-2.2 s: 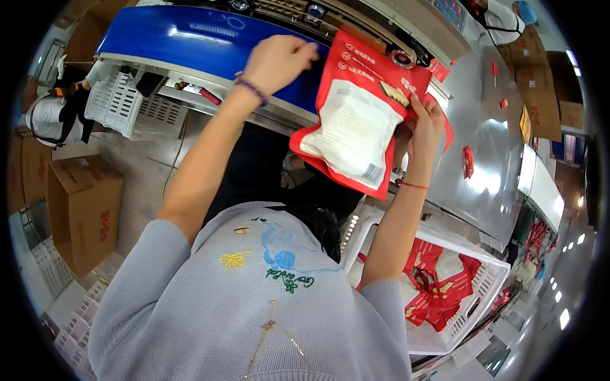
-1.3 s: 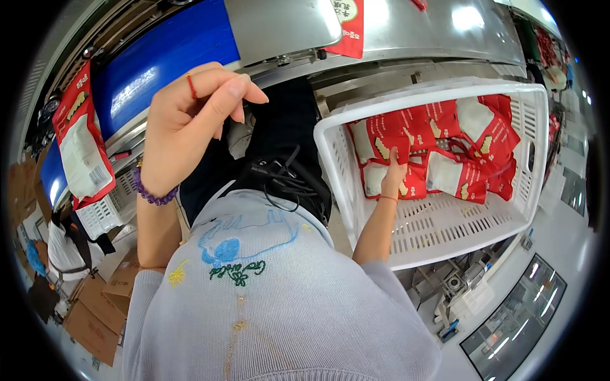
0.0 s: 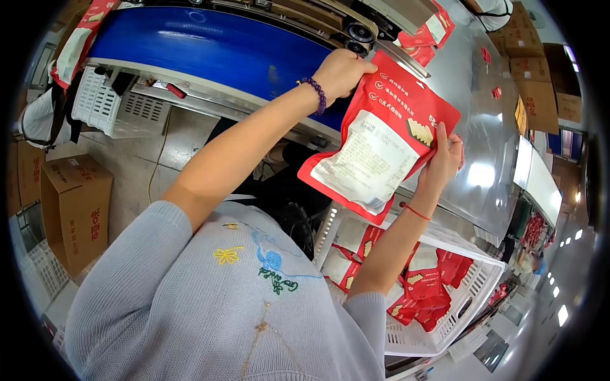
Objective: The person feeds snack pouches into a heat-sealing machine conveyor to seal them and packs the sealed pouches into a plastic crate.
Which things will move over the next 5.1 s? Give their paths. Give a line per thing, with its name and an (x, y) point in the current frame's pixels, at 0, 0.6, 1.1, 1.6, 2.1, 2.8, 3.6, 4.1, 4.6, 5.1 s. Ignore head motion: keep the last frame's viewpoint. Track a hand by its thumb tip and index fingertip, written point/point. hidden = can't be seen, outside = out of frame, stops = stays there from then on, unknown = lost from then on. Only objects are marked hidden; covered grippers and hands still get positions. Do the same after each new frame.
red snack pouch: (379, 141) (339, 102) (131, 37) (131, 37) (131, 37) (131, 37) hidden hidden hidden hidden
red snack pouch: (459, 276) (459, 276) (459, 276) (437, 270) (415, 270) (366, 141) (336, 130) (95, 58) stops
red snack pouch: hidden hidden (373, 241) (373, 241) (373, 241) (373, 241) (373, 241) (373, 241) (380, 249) (408, 259)
left hand: (375, 65)/(366, 75) (255, 27)/(255, 43) (365, 158)/(355, 176) (355, 171)/(344, 191) (386, 263)/(418, 223) (372, 81)/(366, 86) (320, 36)/(309, 46) (370, 138)/(368, 150) (367, 189)/(369, 186) (384, 244)/(400, 212)
right hand: (444, 122)/(444, 129) (390, 61)/(403, 86) (425, 273)/(422, 267) (427, 279)/(429, 283) (422, 287)/(434, 284) (435, 143)/(423, 142) (412, 95)/(423, 119) (429, 258)/(417, 258) (386, 259)/(390, 260) (440, 280)/(463, 264)

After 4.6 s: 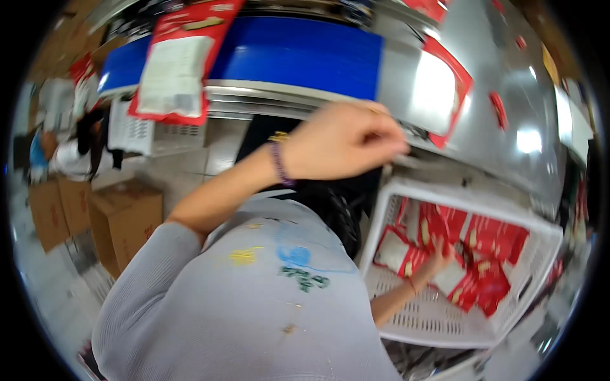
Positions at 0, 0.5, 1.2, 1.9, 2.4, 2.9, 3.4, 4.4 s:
red snack pouch: (434, 227) (451, 228) (412, 104) (340, 74) (137, 64) (137, 64) (137, 64) hidden
red snack pouch: (400, 253) (400, 253) (400, 253) (400, 253) (400, 253) (411, 255) (449, 169) (413, 99)
left hand: (395, 148)/(398, 145) (419, 211)/(435, 167) (370, 22)/(374, 36) (214, 40)/(227, 54) (419, 158)/(403, 175) (419, 204)/(424, 188) (400, 176)/(410, 144) (389, 25)/(385, 37)
right hand: (442, 238)/(447, 238) (498, 256)/(524, 233) (470, 78)/(474, 81) (372, 21)/(389, 31) (447, 249)/(456, 247) (421, 264)/(432, 256) (512, 225)/(558, 241) (469, 73)/(472, 75)

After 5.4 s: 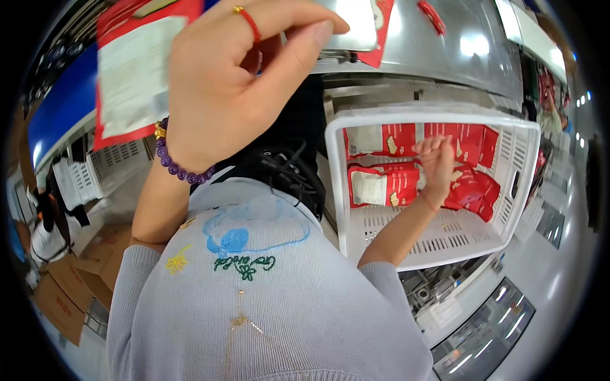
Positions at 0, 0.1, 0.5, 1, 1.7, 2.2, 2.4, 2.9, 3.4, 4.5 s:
red snack pouch: (381, 139) (381, 139) (388, 139) (455, 177) (290, 18) (240, 18) (221, 31) (123, 93) stops
left hand: (321, 25)/(341, 23) (365, 55)/(381, 54) (336, 63)/(349, 65) (389, 145)/(406, 98) outside outside outside/(156, 8) (414, 168)/(379, 168) (407, 118)/(387, 143) outside
right hand: (449, 137)/(434, 145) (425, 147)/(418, 143) (388, 138)/(387, 138) (448, 184)/(450, 185) outside outside outside (452, 145)/(443, 133) (377, 129)/(374, 126) (432, 33)/(423, 23)

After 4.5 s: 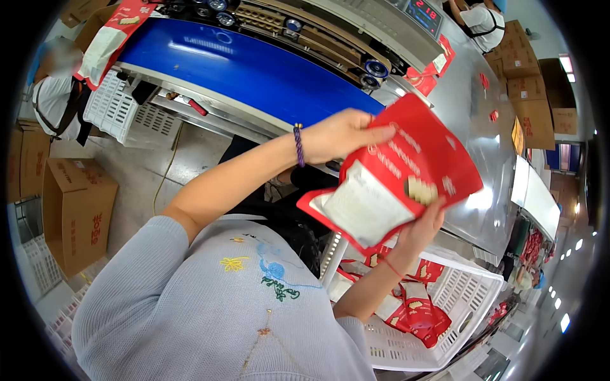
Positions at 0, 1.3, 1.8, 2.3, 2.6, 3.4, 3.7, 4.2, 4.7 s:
red snack pouch: (393, 176) (132, 48) (132, 48) (132, 48) (132, 48) (132, 48) hidden hidden hidden
red snack pouch: hidden (380, 255) (368, 253) (405, 291) (384, 253) (397, 166) (383, 145) (219, 122) (219, 122)
left hand: (388, 122)/(385, 132) (383, 161)/(388, 159) (368, 162)/(370, 164) (377, 246)/(402, 223) (378, 197)/(385, 189) (388, 102)/(383, 113) (370, 74)/(363, 81) (248, 141)/(245, 143) (279, 238)/(273, 229)
right hand: (436, 181)/(434, 172) (413, 278)/(409, 272) (381, 254)/(380, 254) (416, 307)/(430, 307) (414, 266)/(421, 258) (438, 153)/(444, 158) (427, 125)/(435, 138) (355, 191)/(356, 193) (302, 241)/(302, 236)

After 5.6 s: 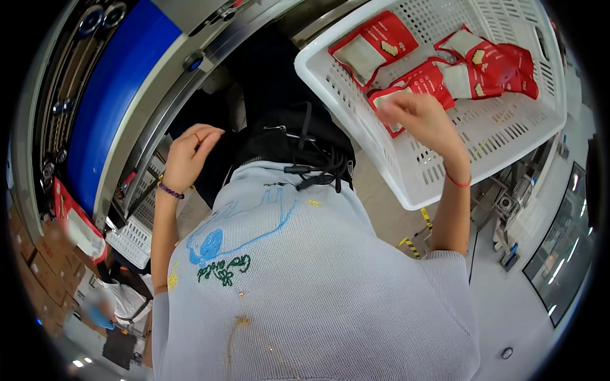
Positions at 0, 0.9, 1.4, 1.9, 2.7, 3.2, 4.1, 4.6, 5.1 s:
red snack pouch: (415, 93) (405, 90) outside outside outside (92, 210) stops
red snack pouch: (374, 50) (374, 50) hidden hidden hidden hidden (392, 49) (181, 37) (152, 25)
left hand: (217, 134)/(220, 131) (210, 99)/(215, 96) (255, 59)/(233, 2) (105, 74)/(104, 69) (104, 28)/(115, 31) (46, 166)/(48, 152) (220, 29)/(231, 23) (147, 37)/(155, 22) (120, 20)/(139, 19)
right hand: (387, 110)/(387, 111) (421, 78)/(430, 74) (261, 4)/outside (183, 21)/outside outside outside (405, 52)/(410, 47) outside outside

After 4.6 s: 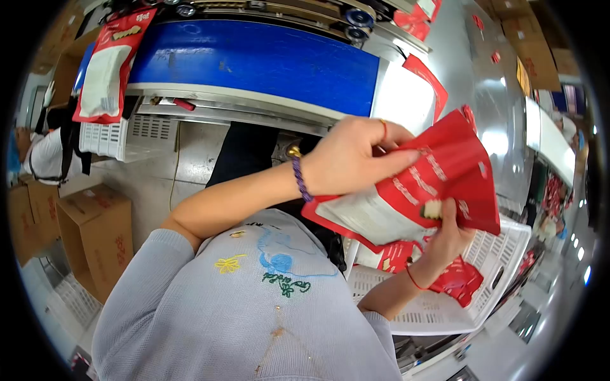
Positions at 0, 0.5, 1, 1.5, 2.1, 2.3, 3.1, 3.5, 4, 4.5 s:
red snack pouch: (415, 190) (393, 122) (397, 114) (388, 117) (417, 124) (417, 124) (417, 124) (417, 124) hidden hidden
red snack pouch: (450, 260) (450, 260) (450, 260) (450, 260) (450, 260) (448, 259) (420, 195) (384, 114) (388, 95) (309, 65)
left hand: (409, 161)/(409, 148) (382, 73)/(376, 82) (376, 41)/(373, 53) (347, 16)/(340, 37) (385, 176)/(390, 183) (386, 183)/(391, 190) (415, 166)/(417, 152) (357, 60)/(348, 61) (353, 26)/(351, 33) (210, 19)/(216, 26)
right hand: (449, 197)/(465, 185) (448, 116)/(441, 111) (451, 93)/(460, 106) (448, 80)/(456, 96) (448, 247)/(441, 251) (449, 259)/(441, 264) (451, 209)/(478, 197) (425, 119)/(425, 113) (435, 77)/(443, 87) (432, 47)/(431, 43)

